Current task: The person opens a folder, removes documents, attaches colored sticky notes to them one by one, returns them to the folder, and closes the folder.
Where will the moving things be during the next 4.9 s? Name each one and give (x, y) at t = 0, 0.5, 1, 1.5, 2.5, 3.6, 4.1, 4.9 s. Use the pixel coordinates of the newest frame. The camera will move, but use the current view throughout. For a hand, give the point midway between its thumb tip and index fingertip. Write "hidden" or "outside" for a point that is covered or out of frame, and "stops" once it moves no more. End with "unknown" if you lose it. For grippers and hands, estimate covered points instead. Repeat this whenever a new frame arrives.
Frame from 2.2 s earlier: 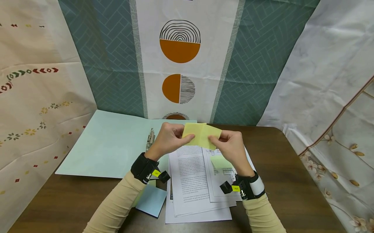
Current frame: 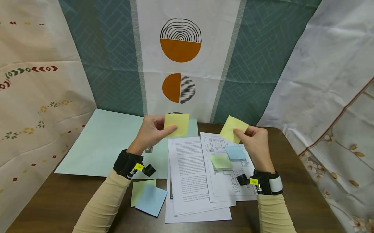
yellow sticky note pad: (176, 125) (146, 121) (148, 135) (150, 146) (150, 190) (148, 195) stops
left hand: (173, 126) (144, 123) (143, 137) (145, 150) (148, 192) (148, 189) (148, 188) (171, 133)

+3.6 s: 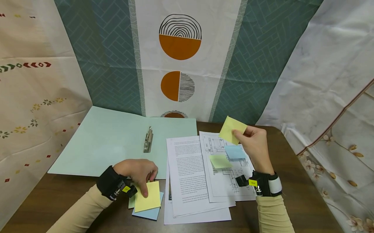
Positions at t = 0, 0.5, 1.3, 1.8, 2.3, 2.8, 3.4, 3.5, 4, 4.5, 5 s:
single yellow sticky note: (233, 130) (233, 130) (233, 129) (235, 123) (228, 124) (208, 131) (197, 135) (193, 133) (195, 140) (198, 141) (197, 150)
left hand: (146, 190) (147, 189) (170, 133) (169, 129) (176, 131) (190, 133) (185, 133) (180, 131) (183, 136) (187, 139) (188, 139)
right hand: (233, 129) (233, 129) (233, 129) (238, 127) (231, 127) (212, 133) (203, 136) (210, 132) (208, 133) (209, 135) (204, 140)

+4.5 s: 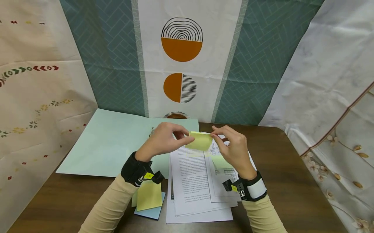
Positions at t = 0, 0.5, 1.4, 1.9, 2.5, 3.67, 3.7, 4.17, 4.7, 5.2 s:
single yellow sticky note: (199, 141) (198, 150) (194, 168) (194, 174) (193, 172) (193, 176) (193, 176) (192, 179) (194, 176) (194, 174)
technical drawing sheet with green and blue notes: (228, 171) (228, 171) (228, 171) (228, 171) (228, 171) (238, 165) stops
left hand: (188, 139) (189, 139) (184, 167) (183, 171) (183, 171) (183, 170) (183, 170) (182, 169) (188, 170) (175, 174)
right hand: (210, 135) (206, 140) (199, 166) (198, 169) (198, 169) (195, 172) (194, 173) (193, 179) (193, 171) (193, 172)

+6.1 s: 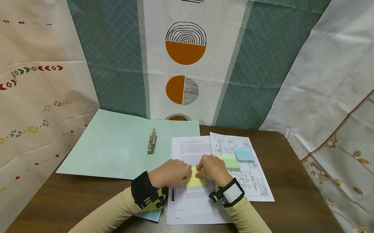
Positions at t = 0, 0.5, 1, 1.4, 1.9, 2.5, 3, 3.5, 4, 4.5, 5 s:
technical drawing sheet with green and blue notes: (240, 166) (240, 166) (240, 166) (240, 166) (240, 166) (240, 166) (240, 166) (240, 166) (240, 166) (237, 165) (237, 152)
right hand: (195, 175) (195, 174) (192, 175) (201, 176) (199, 179) (200, 179) (211, 151) (251, 142) (251, 150) (248, 159) (249, 142)

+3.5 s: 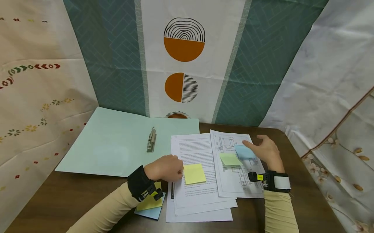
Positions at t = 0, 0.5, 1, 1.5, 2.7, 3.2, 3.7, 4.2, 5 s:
technical drawing sheet with green and blue notes: (239, 164) (239, 164) (236, 163) (236, 151) (222, 149) (202, 174) stops
left hand: (176, 174) (176, 175) (176, 175) (177, 173) (176, 167) (169, 162) (172, 167) (172, 169) (171, 170)
right hand: (251, 139) (251, 148) (248, 157) (249, 140) (235, 137) (209, 161) (210, 160) (223, 157) (217, 162)

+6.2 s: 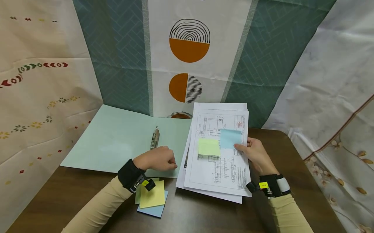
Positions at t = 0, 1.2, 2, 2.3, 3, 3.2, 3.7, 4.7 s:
yellow sticky note pad: (152, 195) (152, 195) (152, 195) (152, 195) (155, 206) (155, 210) (155, 215) (155, 215)
technical drawing sheet with green and blue notes: (219, 152) (222, 150) (222, 155) (223, 156) (222, 158) (221, 163) (215, 164) (213, 165)
stack of printed documents: (188, 162) (188, 161) (189, 165) (189, 165) (190, 167) (190, 174) (186, 179) (185, 180)
light green folder with metal clip: (143, 143) (143, 143) (150, 145) (160, 147) (176, 154) (177, 157) stops
blue sticky note pad: (154, 211) (154, 211) (154, 211) (152, 213) (154, 224) (155, 228) (170, 218) (170, 218)
green sticky note pad: (137, 197) (137, 197) (137, 197) (138, 192) (140, 202) (141, 205) (141, 209) (141, 209)
left hand: (172, 170) (139, 141) (143, 151) (154, 153) (168, 161) (168, 165) (167, 169) (167, 168)
right hand: (234, 143) (237, 142) (236, 146) (236, 147) (236, 151) (235, 155) (226, 156) (224, 152)

